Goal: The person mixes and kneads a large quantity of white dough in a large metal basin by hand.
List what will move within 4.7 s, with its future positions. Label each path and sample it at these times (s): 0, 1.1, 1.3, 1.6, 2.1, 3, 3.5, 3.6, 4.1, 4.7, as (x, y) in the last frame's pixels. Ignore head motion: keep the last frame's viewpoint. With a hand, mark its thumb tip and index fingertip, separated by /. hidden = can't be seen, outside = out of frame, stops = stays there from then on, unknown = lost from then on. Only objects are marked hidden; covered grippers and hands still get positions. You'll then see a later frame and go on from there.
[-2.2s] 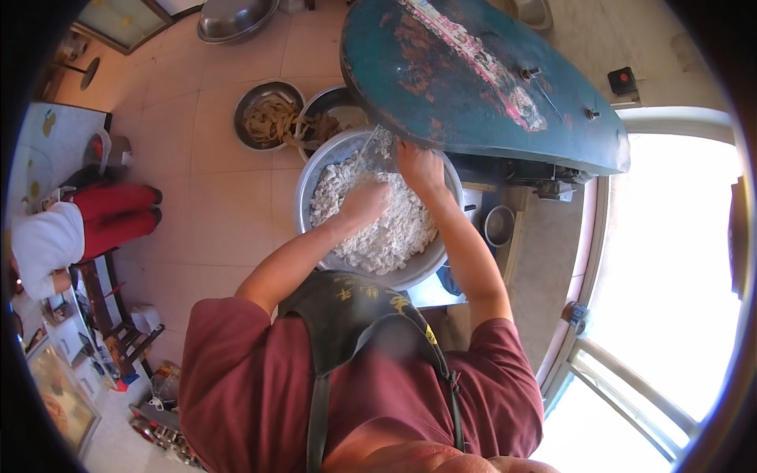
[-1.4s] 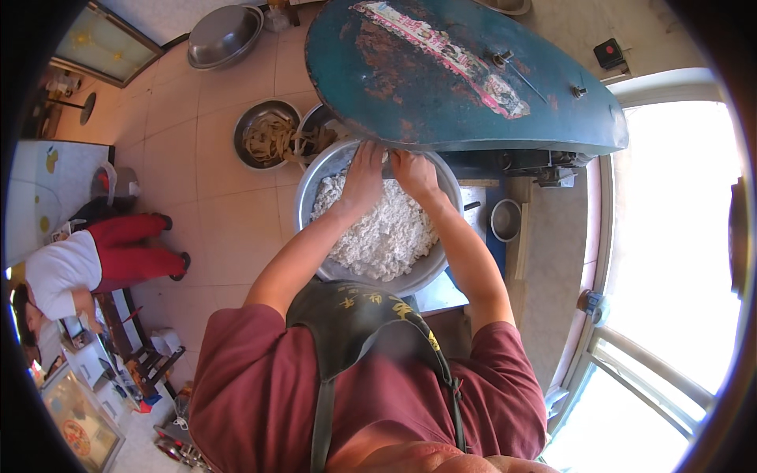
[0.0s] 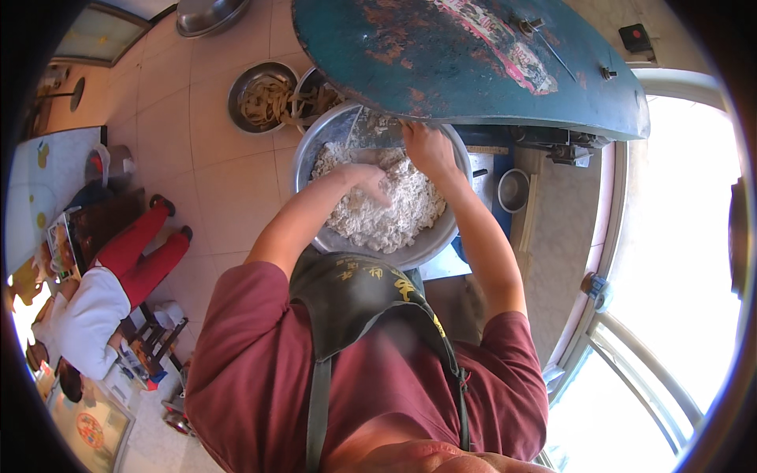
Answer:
short wooden stick: (403, 123) (379, 132) (374, 134) (382, 120) (402, 127) (411, 132) (407, 133) (410, 124) (395, 141) (382, 110)
left hand: (384, 207)/(381, 176) (372, 183)/(380, 170) (371, 183)/(376, 169) (377, 185)/(381, 172) (387, 136)/(393, 113) (426, 174)/(424, 152) (381, 184)/(396, 171) (393, 198)/(414, 179) (374, 196)/(387, 187) (379, 186)/(393, 176)
right hand: (408, 128)/(413, 130) (390, 122)/(397, 108) (381, 149)/(385, 132) (386, 132)/(392, 121) (411, 142)/(417, 133) (426, 148)/(430, 138) (419, 146)/(425, 142) (420, 137)/(426, 135) (401, 155)/(409, 149) (387, 123)/(395, 117)

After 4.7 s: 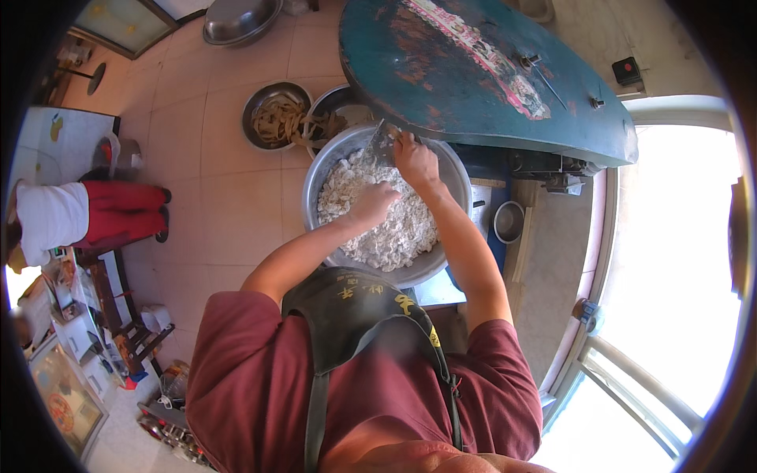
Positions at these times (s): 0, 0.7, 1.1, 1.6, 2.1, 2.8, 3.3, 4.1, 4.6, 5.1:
short wooden stick: (394, 134) hidden hidden (409, 141) (398, 152) (411, 152) (407, 148) (401, 143) (414, 149) (407, 152)
left hand: (384, 206)/(398, 197) (389, 214)/(394, 202) (395, 177)/(401, 164) (389, 156)/(401, 145) (355, 234)/(372, 201) (340, 181)/(356, 172) (364, 198)/(375, 191) (390, 208)/(395, 191) (394, 156)/(402, 132) (378, 192)/(389, 174)
right hand: (397, 145)/(404, 140) (394, 140)/(402, 134) (404, 140)/(412, 137) (413, 151)/(420, 148) (405, 162)/(411, 155) (416, 157)/(425, 153) (396, 139)/(404, 134) (403, 155)/(410, 148) (421, 161)/(426, 154) (417, 162)/(422, 157)

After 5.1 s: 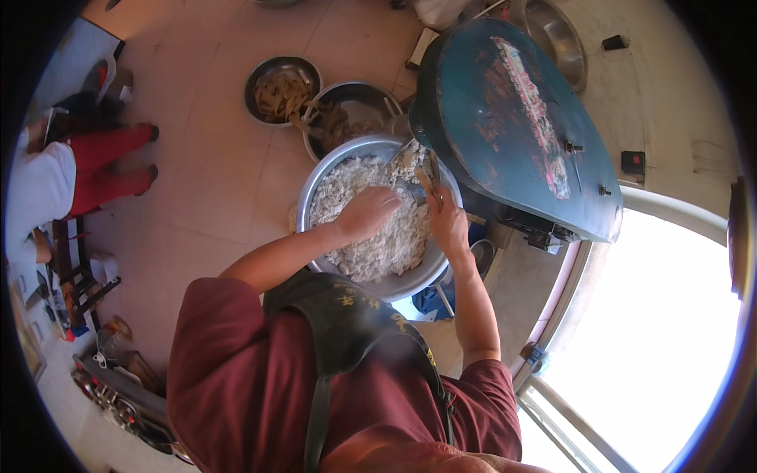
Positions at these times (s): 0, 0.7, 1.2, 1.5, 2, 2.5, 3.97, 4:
short wooden stick: (425, 181) (435, 201) (433, 189) (435, 234) hidden hidden (412, 178) (412, 173)
crumbly white dough: (370, 221) (383, 231) (378, 222) (375, 220) (361, 230) (365, 227) stops
left hand: (383, 210)/(400, 196) (399, 190)/(383, 202) (371, 258)/(386, 245) (348, 223)/(352, 195) (348, 189)/(339, 206) (351, 213)/(349, 197) (370, 235)/(390, 218) (369, 234)/(388, 219)
right hand: (432, 195)/(437, 190) (445, 217)/(448, 213) (441, 203)/(443, 199) (446, 246)/(449, 243) (389, 257)/(392, 266) (406, 267)/(408, 275) (416, 195)/(423, 185) (415, 185)/(420, 177)

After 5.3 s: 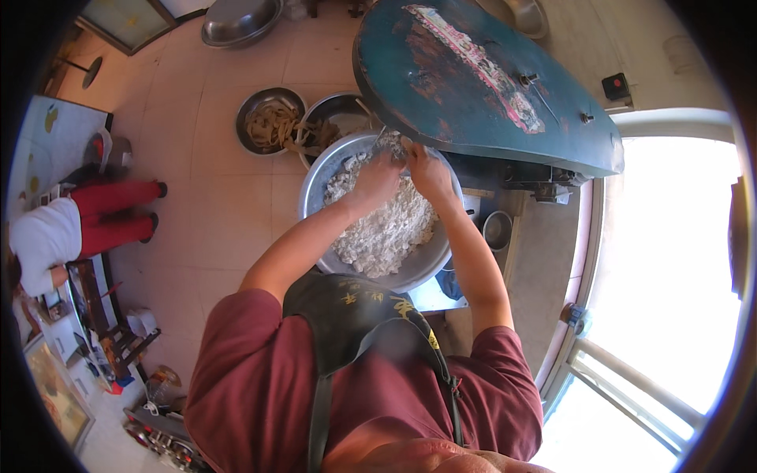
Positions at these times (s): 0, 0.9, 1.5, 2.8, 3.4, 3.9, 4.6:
short wooden stick: (406, 144) (405, 151) (393, 156) (385, 157) (410, 159) (406, 152) (415, 151)
left hand: (395, 179)/(401, 168) (388, 183)/(379, 168) (357, 235)/(390, 208) (377, 217)/(387, 200) (396, 170)/(403, 141) (386, 185)/(395, 176) (378, 178)/(363, 179)
right hand: (409, 159)/(413, 149) (410, 161)/(413, 157) (399, 168)/(402, 160) (390, 171)/(394, 161) (416, 169)/(419, 161) (408, 162)/(410, 155) (423, 165)/(426, 160)

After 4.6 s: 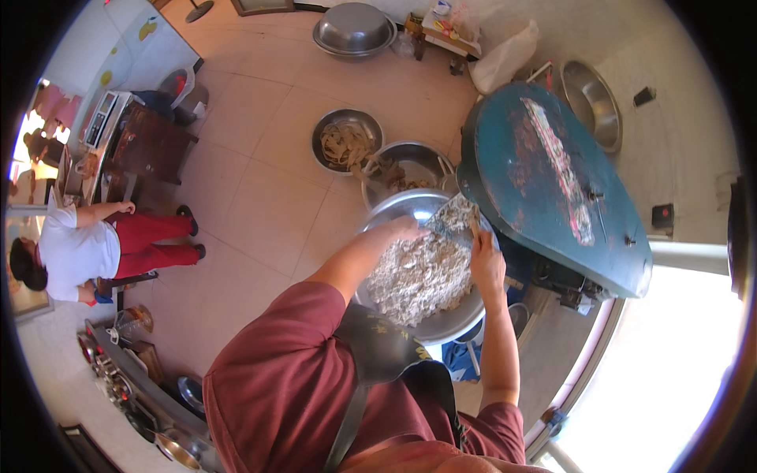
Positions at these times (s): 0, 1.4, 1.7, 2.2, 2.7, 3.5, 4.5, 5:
short wooden stick: (474, 225) (456, 223) (448, 231) (454, 215) (460, 223) (472, 236) (441, 280) (454, 270)
left hand: (430, 235)/(414, 231) (428, 254)/(434, 248) (415, 263)/(423, 258) (419, 271)/(421, 261) (455, 232)/(460, 224) (384, 286)/(412, 268) (428, 245)/(416, 248) (403, 290)/(418, 265)
right hand: (477, 240)/(481, 236) (461, 232)/(462, 225) (453, 247)/(452, 234) (451, 226)/(457, 219) (470, 235)/(469, 226) (477, 243)/(478, 239) (440, 278)/(442, 281) (457, 286)/(464, 271)

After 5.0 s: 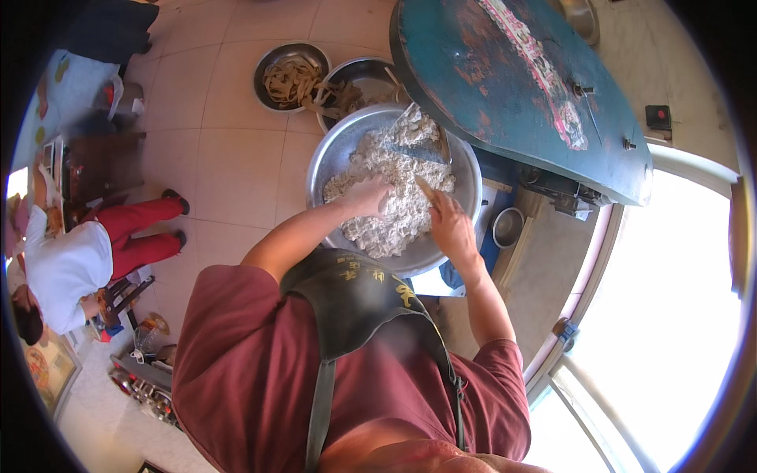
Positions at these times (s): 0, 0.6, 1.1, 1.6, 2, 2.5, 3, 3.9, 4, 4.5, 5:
short wooden stick: (426, 188) (423, 131) (430, 130) (411, 121) (418, 132) (428, 147) (418, 124) (434, 135) (431, 134) (408, 139) (417, 121)
left hand: (380, 217)/(389, 187) (402, 200)/(395, 179) (383, 191)/(389, 181) (392, 195)/(392, 184) (407, 181)/(407, 171) (407, 149)/(424, 129) (413, 181)/(420, 174) (370, 219)/(398, 195) (363, 211)/(389, 190) (383, 191)/(391, 172) (385, 198)/(386, 186)
right hand: (433, 206)/(438, 188) (426, 140)/(427, 132) (433, 151)/(436, 142) (411, 138)/(417, 127) (431, 135)/(433, 123) (432, 155)/(433, 145) (422, 128)/(423, 120) (437, 146)/(438, 135) (433, 144)/(436, 134) (412, 149)/(415, 137) (419, 134)/(422, 115)

